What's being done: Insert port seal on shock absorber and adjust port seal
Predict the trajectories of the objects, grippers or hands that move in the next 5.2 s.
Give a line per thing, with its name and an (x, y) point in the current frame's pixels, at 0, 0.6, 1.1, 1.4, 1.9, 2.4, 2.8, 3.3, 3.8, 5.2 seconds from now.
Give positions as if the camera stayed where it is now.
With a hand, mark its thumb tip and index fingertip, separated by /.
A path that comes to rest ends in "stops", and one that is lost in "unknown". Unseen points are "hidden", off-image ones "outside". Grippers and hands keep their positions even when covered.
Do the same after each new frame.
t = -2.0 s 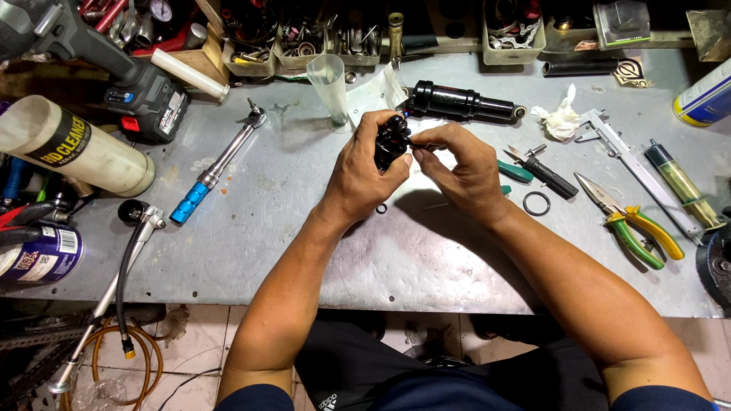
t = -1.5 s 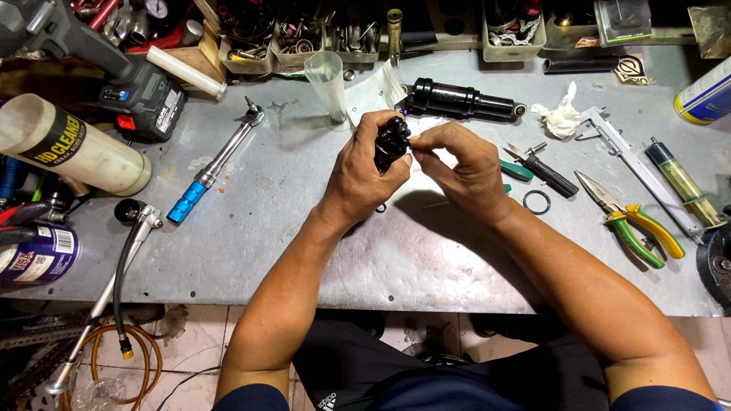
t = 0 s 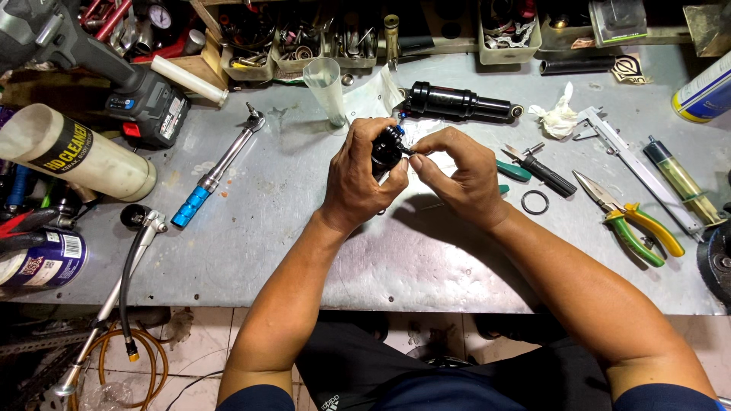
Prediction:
black shock absorber with blue lever: (386, 146) (388, 142) (389, 142) (388, 146) (389, 145) (388, 145) (390, 143) (375, 135) (387, 141) (388, 140)
left hand: (403, 160)/(394, 125) (407, 157)/(397, 118) (405, 158)/(397, 118) (407, 158)/(397, 120) (406, 158)/(396, 118) (406, 156)/(397, 118) (411, 156)/(400, 110) (397, 147)/(381, 102) (406, 153)/(395, 108) (405, 155)/(395, 111)
right hand: (414, 154)/(416, 150) (417, 153)/(418, 146) (419, 151)/(419, 146) (415, 157)/(420, 149) (415, 158)/(420, 147) (416, 155)/(420, 149) (418, 153)/(419, 138) (439, 130)/(432, 123) (417, 152)/(411, 141) (415, 151)/(412, 143)

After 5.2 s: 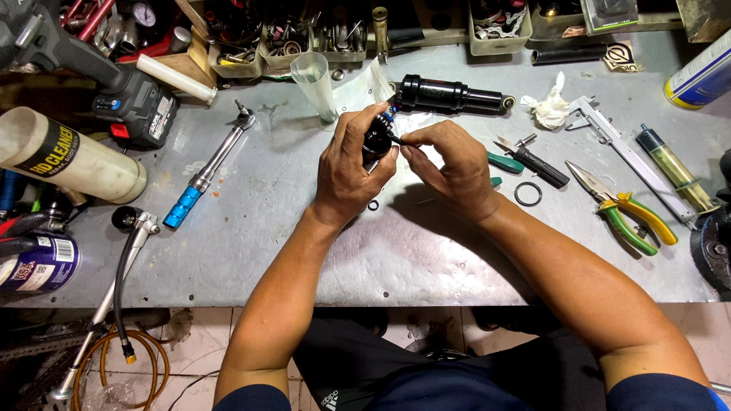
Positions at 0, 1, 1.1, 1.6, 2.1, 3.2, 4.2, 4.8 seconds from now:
black shock absorber with blue lever: (378, 135) (378, 136) (379, 136) (372, 147) (391, 151) (392, 151) (391, 147) (379, 123)
left hand: (396, 149)/(384, 105) (397, 148)/(384, 104) (396, 148)/(385, 104) (395, 163)/(370, 107) (419, 185)/(398, 114) (420, 175)/(402, 129) (420, 177)/(389, 111) (395, 139)/(372, 93)
right hand: (406, 145)/(402, 137) (404, 150)/(407, 142) (404, 149)/(407, 143) (386, 179)/(385, 149) (388, 183)/(396, 142) (389, 181)/(396, 144) (389, 178)/(394, 139) (415, 138)/(412, 115)

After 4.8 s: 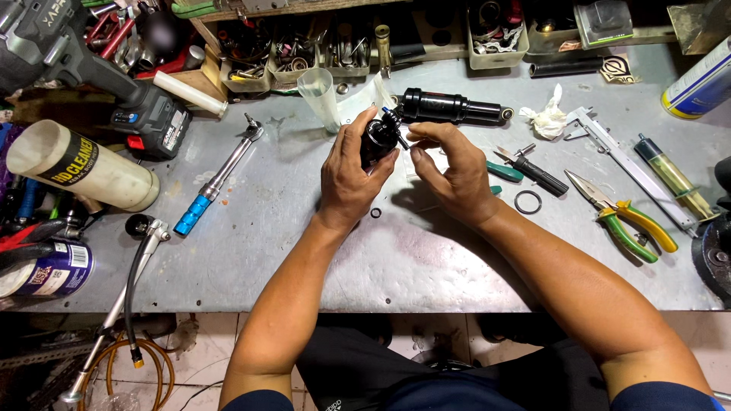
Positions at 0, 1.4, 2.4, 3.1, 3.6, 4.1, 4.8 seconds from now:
black shock absorber with blue lever: (380, 135) (348, 119) (386, 141) (389, 142) (392, 144) stops
tiny port seal: hidden hidden (432, 135) (435, 132) (427, 141) (421, 149) (421, 147)
left hand: (396, 150)/(374, 106) (365, 126)/(330, 94) (399, 155)/(383, 111) (403, 160)/(387, 113) (407, 162)/(390, 114) (407, 162)/(385, 124) (410, 161)/(390, 125)
right hand: (415, 148)/(412, 127) (385, 153)/(390, 153) (436, 136)/(435, 123) (441, 133)/(441, 124) (432, 142)/(434, 134) (425, 149)/(427, 138) (425, 148)/(426, 138)

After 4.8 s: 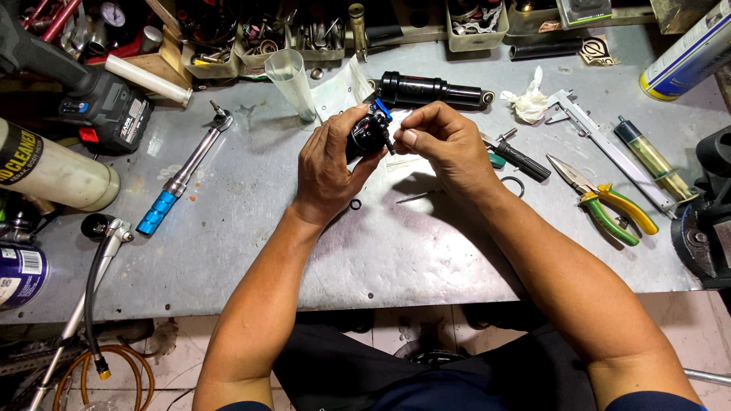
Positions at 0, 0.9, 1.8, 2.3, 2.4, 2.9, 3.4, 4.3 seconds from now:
tiny port seal: (400, 132) (399, 134) (396, 138) (397, 139) (396, 138) (402, 130) (403, 130) (391, 148)
right hand: (404, 133)/(406, 122) (402, 136)/(403, 127) (400, 138)/(401, 130) (399, 139)/(401, 130) (400, 138)/(402, 129) (406, 133)/(407, 119) (406, 131)/(408, 121) (396, 152)/(395, 147)

